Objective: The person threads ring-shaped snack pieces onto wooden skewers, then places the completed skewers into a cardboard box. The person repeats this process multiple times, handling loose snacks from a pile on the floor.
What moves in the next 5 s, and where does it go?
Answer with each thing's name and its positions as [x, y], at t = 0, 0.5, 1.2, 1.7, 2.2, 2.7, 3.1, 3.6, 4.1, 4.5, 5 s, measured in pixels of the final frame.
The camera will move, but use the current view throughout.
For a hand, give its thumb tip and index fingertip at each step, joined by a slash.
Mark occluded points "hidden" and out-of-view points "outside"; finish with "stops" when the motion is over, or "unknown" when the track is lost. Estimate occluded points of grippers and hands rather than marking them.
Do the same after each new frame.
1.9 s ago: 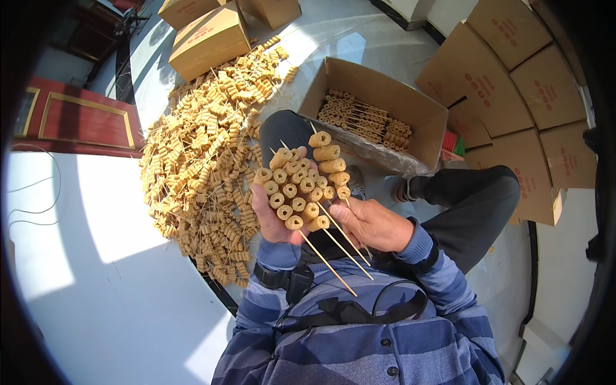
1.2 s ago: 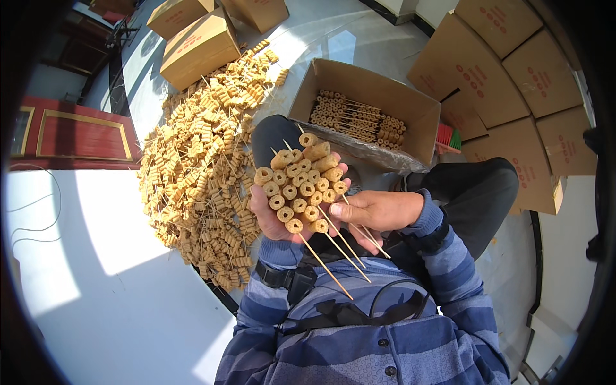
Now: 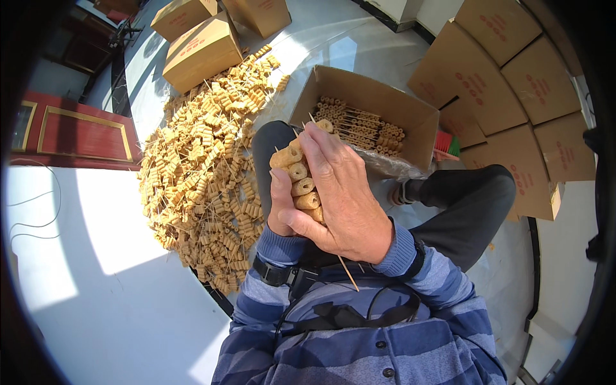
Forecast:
bunch of snack skewers: [300, 175] [316, 158] [376, 128] [378, 80] [369, 99] [382, 126] [378, 133] [389, 145] [390, 151] stops
open cardboard box of skewers: [366, 121] [366, 121] [366, 121] [366, 121] [358, 145] [354, 149] [352, 151] [348, 155] [353, 154] [355, 152] [353, 157]
left hand: [265, 167]/[312, 137] [300, 175]/[324, 137] [378, 129]/[380, 128] [395, 79]/[375, 65] [366, 112]/[369, 69] [376, 140]/[394, 99] [373, 148]/[392, 112] [384, 154]/[406, 127] [394, 152]/[411, 137] [390, 160]/[410, 135] [390, 160]/[411, 135]
right hand: [283, 219]/[307, 135] [324, 188]/[338, 129] [396, 144]/[402, 106] [395, 131]/[394, 125] [389, 154]/[388, 150] [383, 159]/[384, 154] [377, 167]/[382, 157] [380, 169]/[389, 156] [372, 170]/[381, 166] [381, 175]/[382, 171] [376, 179]/[383, 174]

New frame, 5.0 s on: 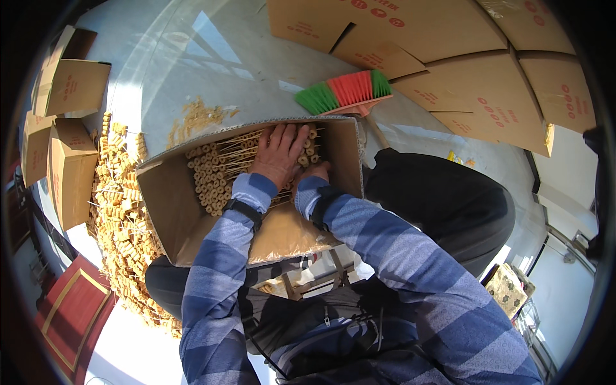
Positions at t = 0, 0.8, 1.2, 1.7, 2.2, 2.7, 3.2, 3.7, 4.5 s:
left hand: [298, 166]/[305, 125] [297, 167]/[306, 128] [301, 164]/[308, 128] [301, 164]/[306, 126] [286, 161]/[299, 133] [268, 150]/[266, 138] [263, 162]/[258, 155] [278, 155]/[278, 154] [278, 143]/[281, 134]
right hand: [296, 193]/[303, 175] [298, 190]/[302, 176] [303, 191]/[306, 177] [301, 175]/[305, 150] [305, 175]/[307, 151] [313, 178]/[319, 163] [346, 173]/[362, 166] [340, 173]/[350, 171] [333, 171]/[345, 167]

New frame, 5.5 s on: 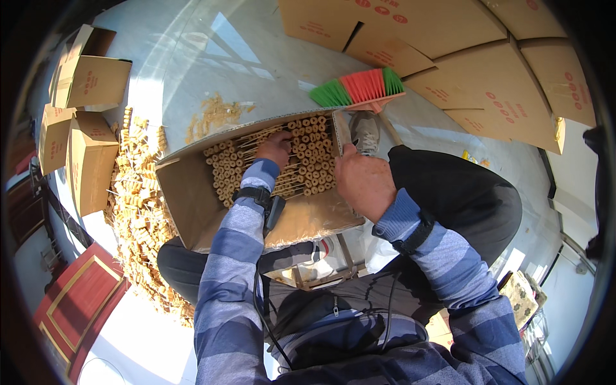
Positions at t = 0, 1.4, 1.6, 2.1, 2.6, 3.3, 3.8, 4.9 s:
left hand: [286, 143]/[288, 132] [263, 144]/[260, 138] [264, 140]/[262, 132] [277, 140]/[281, 129] [277, 143]/[280, 132] [285, 136]/[286, 131] [230, 166]/[226, 164] [230, 162]/[229, 157]

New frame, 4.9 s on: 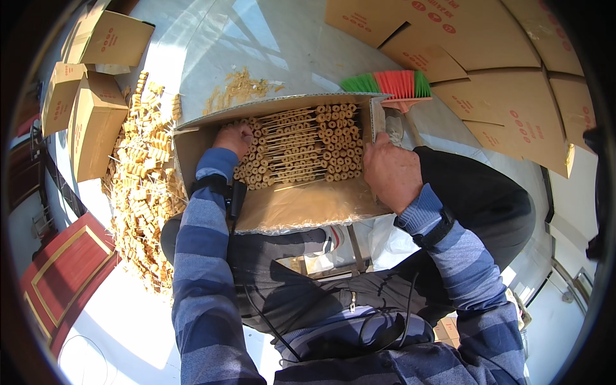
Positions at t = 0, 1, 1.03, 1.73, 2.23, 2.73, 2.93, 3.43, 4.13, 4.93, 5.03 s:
open cardboard box of skewers: [281, 163] [279, 163] [280, 163] [279, 162] [279, 161] [279, 161] [280, 160] [281, 157] [287, 151] [241, 200] [241, 200]
left hand: [248, 139]/[248, 135] [247, 153]/[259, 133] [246, 153]/[258, 133] [287, 133]/[281, 125] [295, 130]/[287, 125] [322, 127]/[328, 113] [322, 126]/[330, 114] [324, 158]/[319, 147] [312, 146]/[301, 138] [254, 279]/[254, 280] [261, 274]/[262, 275]
right hand: [377, 152]/[381, 154] [373, 150]/[380, 152] [373, 149]/[380, 152] [369, 148]/[379, 150] [375, 153]/[378, 152] [369, 152]/[378, 152] [371, 151]/[379, 151] [372, 147]/[380, 149] [375, 143]/[392, 141] [233, 316]/[228, 292] [229, 321]/[225, 301]

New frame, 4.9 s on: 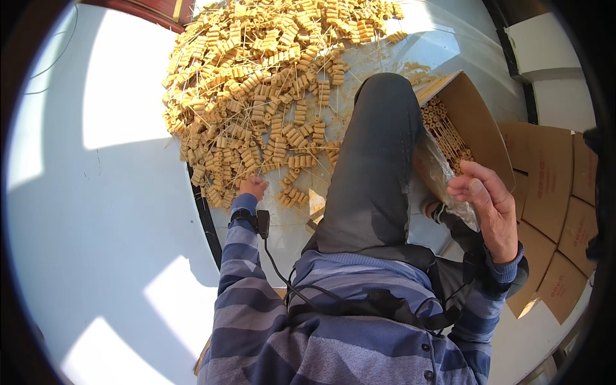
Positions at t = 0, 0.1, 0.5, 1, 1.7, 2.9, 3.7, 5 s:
left hand: [268, 182]/[263, 183] [274, 186]/[271, 187] [302, 216]/[300, 222] [302, 206]/[305, 214] [278, 175]/[273, 173] [302, 155]/[300, 151] [304, 185]/[300, 189] [331, 164]/[327, 182]
right hand: [475, 183]/[463, 168] [453, 183]/[441, 168] [402, 189]/[395, 178] [386, 196]/[383, 185] [389, 196]/[384, 186] [397, 194]/[390, 193] [399, 195]/[392, 193] [419, 162]/[405, 162]

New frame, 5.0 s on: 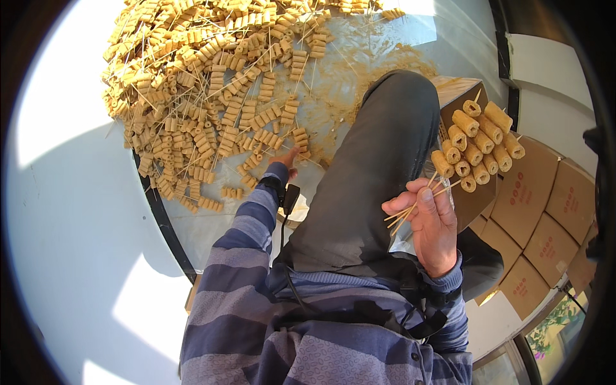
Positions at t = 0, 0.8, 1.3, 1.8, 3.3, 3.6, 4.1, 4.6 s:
bunch of snack skewers: [476, 146] [403, 133] [480, 184] [481, 197] [477, 202] [476, 207] [464, 217] [463, 222]
small bunch of snack skewers: hidden [267, 187] [450, 168] [471, 176] [436, 184] [453, 216] [442, 224] [443, 234]
left hand: [297, 145]/[291, 163] [231, 163]/[244, 167] [443, 230]/[436, 227] [452, 234]/[444, 216] [436, 176]/[451, 144] [452, 219]/[472, 172] [451, 227]/[461, 195] [459, 245]/[466, 192]
right hand: [428, 189]/[409, 183] [386, 207]/[365, 207] [447, 238]/[428, 230] [444, 244]/[433, 244] [452, 245]/[432, 249] [452, 249]/[431, 259] [439, 254]/[413, 260] [436, 263]/[403, 257]

